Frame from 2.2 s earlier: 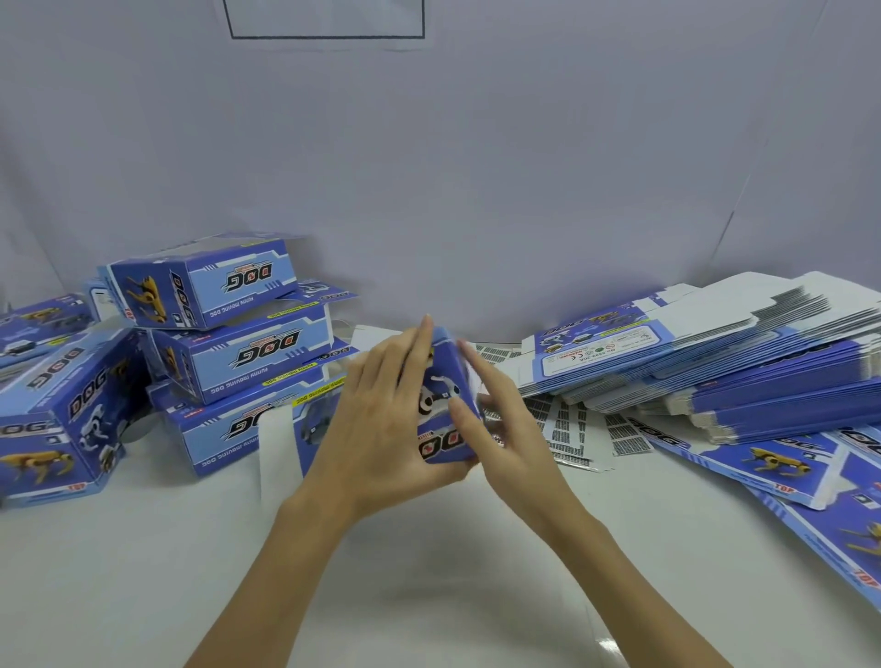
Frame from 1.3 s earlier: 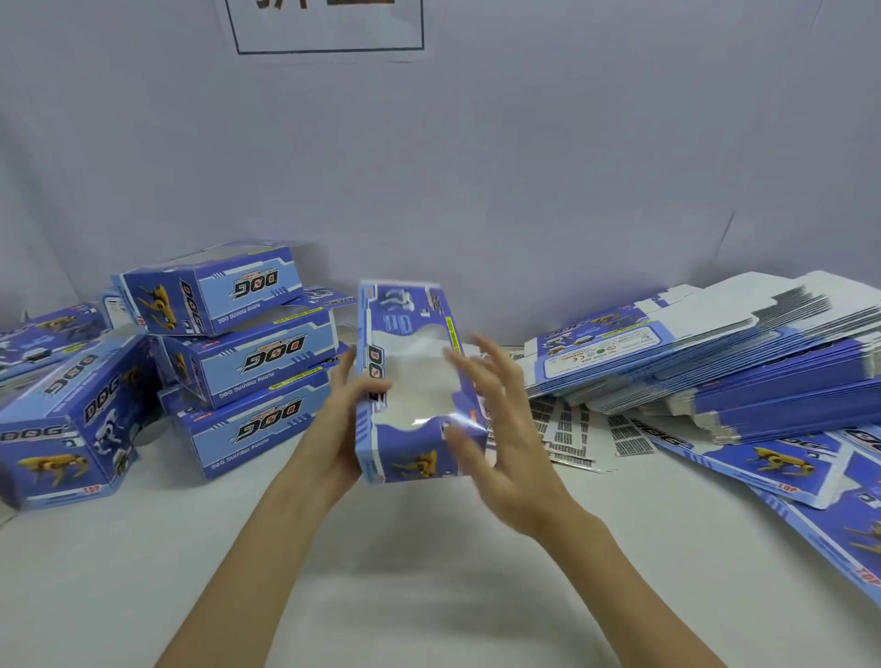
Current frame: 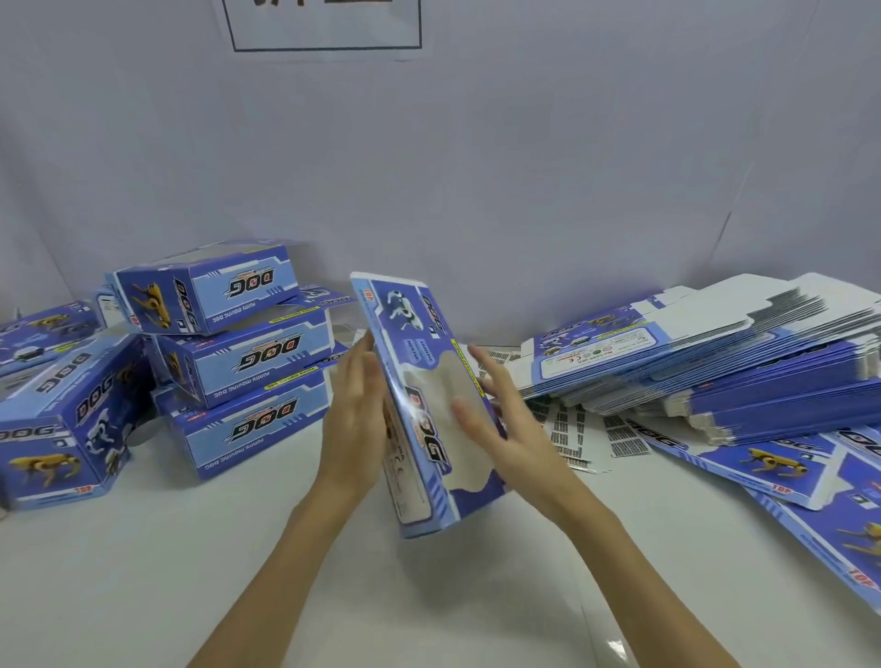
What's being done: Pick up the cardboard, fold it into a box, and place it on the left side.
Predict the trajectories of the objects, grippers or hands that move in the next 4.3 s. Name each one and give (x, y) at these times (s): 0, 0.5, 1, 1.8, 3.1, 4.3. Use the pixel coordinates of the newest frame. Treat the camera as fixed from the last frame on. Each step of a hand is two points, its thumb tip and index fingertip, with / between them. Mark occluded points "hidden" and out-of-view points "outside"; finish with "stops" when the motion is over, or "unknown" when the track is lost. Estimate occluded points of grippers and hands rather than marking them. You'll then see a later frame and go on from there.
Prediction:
blue DOG toy box: (429, 416) (406, 423) (437, 448) (447, 472) (444, 477) (450, 472)
left hand: (376, 355)/(389, 332) (412, 344)/(424, 379) (414, 365)/(380, 311) (416, 375)/(412, 346) (414, 374)/(417, 368) (413, 361)/(422, 358)
right hand: (449, 397)/(473, 336) (464, 378)/(436, 372) (458, 397)/(491, 331) (487, 371)/(476, 371) (495, 374)/(475, 366) (484, 370)/(474, 337)

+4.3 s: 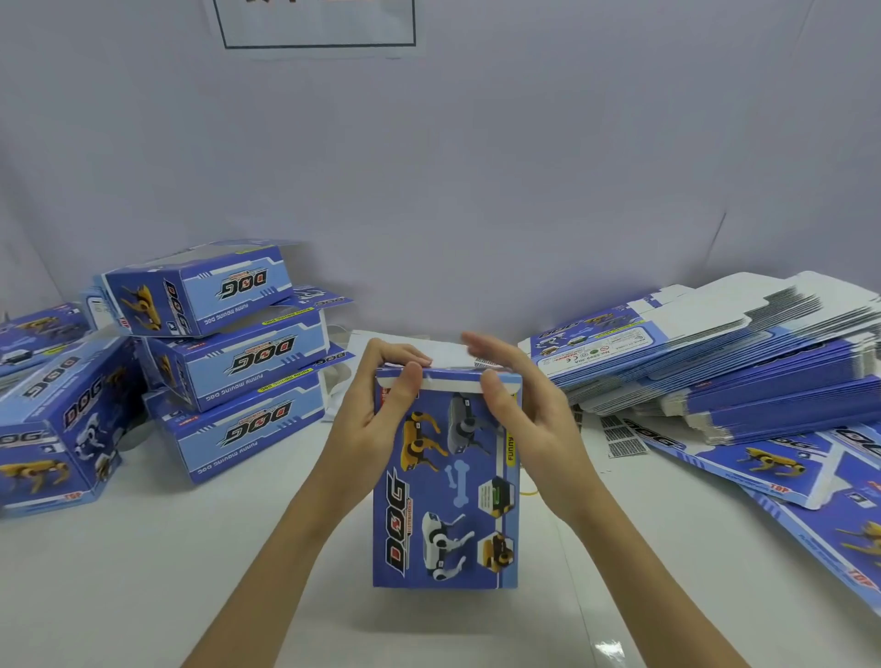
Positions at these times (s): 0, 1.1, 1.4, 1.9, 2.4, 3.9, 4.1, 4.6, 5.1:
blue DOG toy box: (446, 477) (427, 365) (412, 358) (290, 139) outside stops
blue DOG toy box: (600, 340) (600, 340) (600, 340) (600, 340) (596, 340) (617, 330) (621, 322) (533, 291) (416, 353)
left hand: (408, 363)/(418, 360) (387, 352)/(368, 330) (376, 357)/(370, 338) (340, 374)/(387, 412) (344, 384)/(388, 414) (361, 386)/(398, 420) (367, 387)/(401, 422) (385, 383)/(397, 394) (384, 372)/(315, 323)
right hand: (481, 372)/(470, 338) (462, 398)/(488, 331) (459, 424)/(472, 357) (343, 217)/(363, 209) (521, 416)/(508, 380) (562, 358)/(548, 354) (543, 329)/(556, 336) (541, 283)/(528, 273) (521, 350)/(515, 331)

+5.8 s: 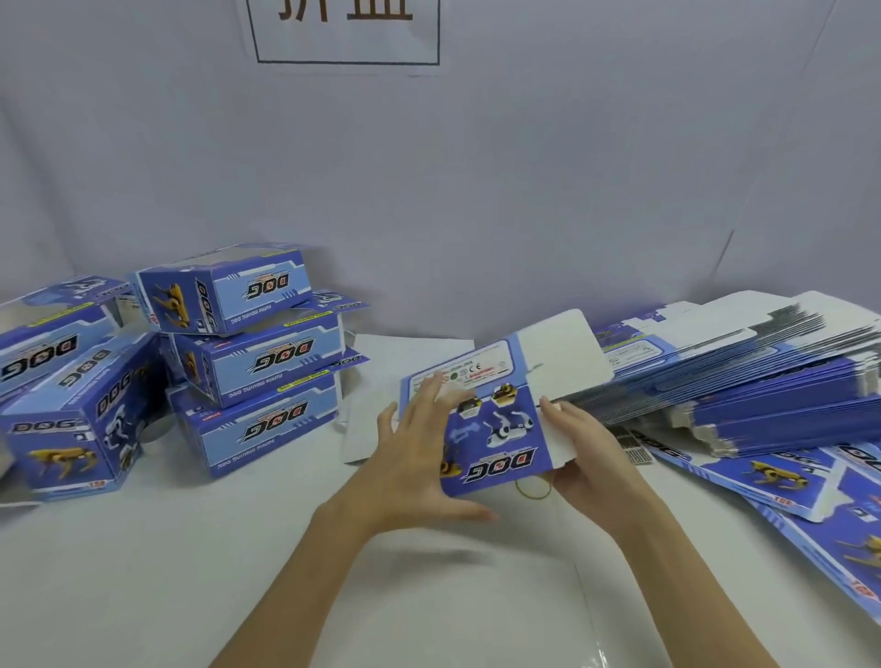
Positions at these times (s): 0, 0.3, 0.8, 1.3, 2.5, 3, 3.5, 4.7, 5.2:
blue DOG toy box: (475, 413) (448, 412) (437, 402) (426, 409) (415, 421) (413, 387) (432, 390) (424, 360) (437, 374)
left hand: (496, 510)/(474, 398) (493, 496)/(460, 363) (494, 498)/(457, 355) (486, 482)/(450, 355) (453, 476)/(420, 396) (450, 441)/(402, 337) (462, 421)/(412, 323) (378, 339)/(383, 344) (374, 339)/(391, 342)
right hand: (537, 402)/(516, 404) (518, 411)/(500, 400) (507, 416)/(494, 396) (538, 384)/(589, 354) (479, 437)/(478, 431) (463, 418)/(486, 426) (477, 399)/(471, 398) (465, 403)/(534, 314) (482, 375)/(502, 323)

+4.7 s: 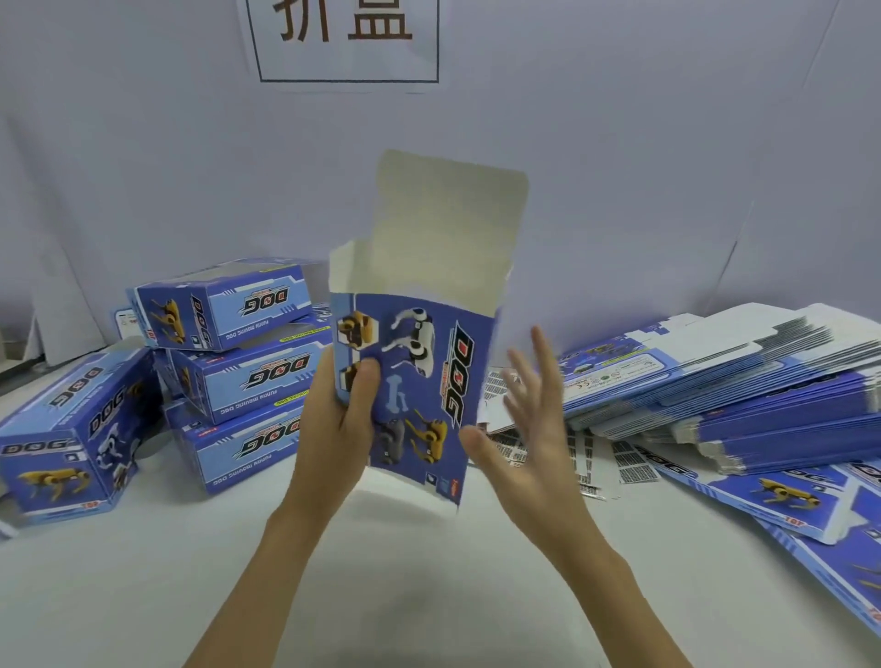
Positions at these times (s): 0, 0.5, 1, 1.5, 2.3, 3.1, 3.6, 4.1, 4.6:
blue DOG toy box: (410, 386) (432, 399) (441, 408) (453, 432) (464, 479) (459, 487) (448, 506) (469, 516) (464, 518)
left hand: (373, 356)/(379, 361) (370, 356)/(389, 358) (384, 364)/(404, 379) (410, 377)/(395, 345) (440, 404)/(439, 389) (431, 392)/(427, 367) (405, 376)/(436, 388) (430, 399)/(440, 415) (445, 400)/(438, 412)
right hand: (461, 423)/(532, 330) (478, 393)/(499, 339) (492, 402)/(508, 354) (499, 408)/(494, 383) (499, 417)/(497, 402) (499, 402)/(517, 375) (483, 424)/(479, 409) (493, 416)/(477, 422) (492, 408)/(476, 416)

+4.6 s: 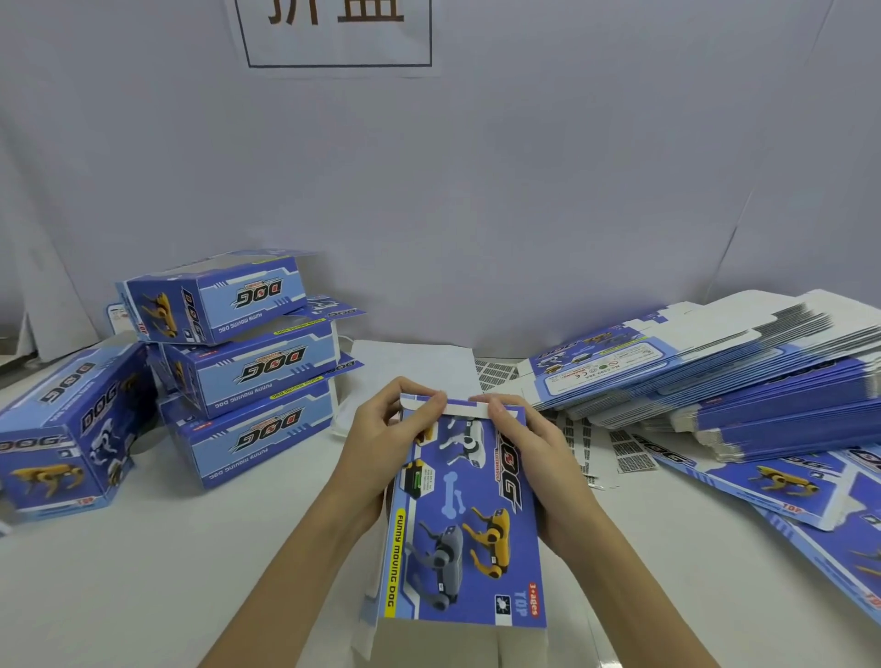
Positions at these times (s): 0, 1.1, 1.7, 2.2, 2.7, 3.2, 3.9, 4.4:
blue DOG toy box: (461, 510) (434, 483) (461, 421) (474, 420) (464, 470) (454, 463) (403, 421) (409, 429)
left hand: (440, 392)/(434, 404) (433, 394)/(410, 351) (411, 361)/(431, 363) (404, 360)/(411, 353) (428, 403)/(431, 386) (434, 398)/(420, 353) (476, 476)/(428, 347) (496, 482)/(444, 345)
right hand: (489, 399)/(472, 407) (475, 409)/(481, 383) (501, 384)/(514, 358) (503, 412)/(488, 401) (500, 402)/(503, 392) (501, 396)/(509, 398) (484, 399)/(488, 410) (493, 406)/(499, 350)

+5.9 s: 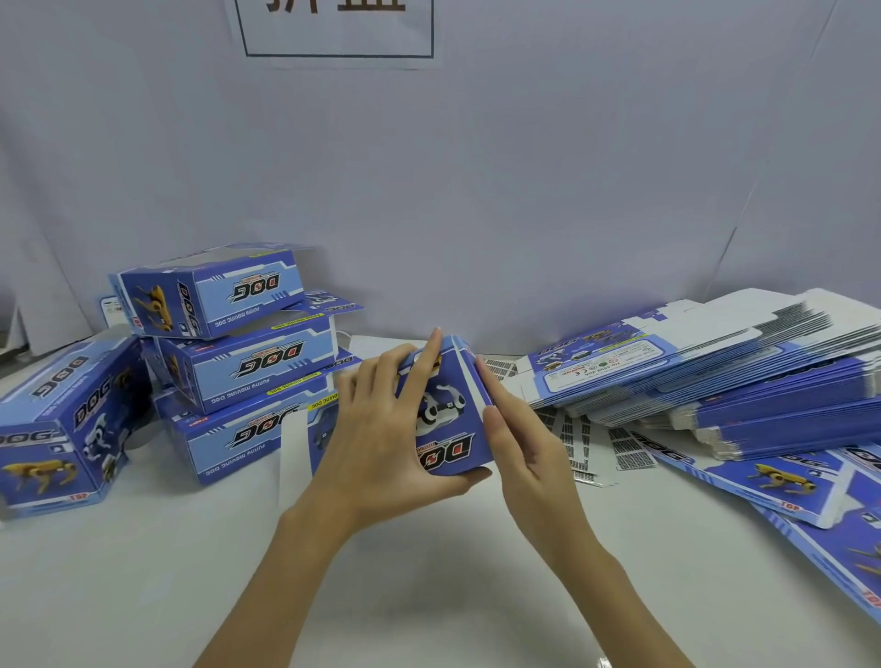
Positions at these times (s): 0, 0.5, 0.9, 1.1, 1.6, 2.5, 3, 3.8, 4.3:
blue DOG toy box: (402, 416) (402, 416) (403, 416) (403, 417) (405, 422) (440, 394) (425, 408) (459, 468) (457, 450)
left hand: (487, 460)/(434, 336) (481, 456)/(428, 337) (484, 458)/(434, 339) (485, 460)/(434, 338) (489, 464)/(434, 341) (504, 481)/(442, 329) (394, 408)/(388, 351) (450, 390)/(432, 352) (430, 381)/(434, 361)
right hand: (486, 412)/(481, 361) (459, 432)/(483, 362) (490, 411)/(483, 363) (495, 414)/(492, 371) (460, 432)/(483, 369) (464, 428)/(504, 362) (485, 412)/(510, 352) (499, 405)/(508, 386) (497, 402)/(522, 361)

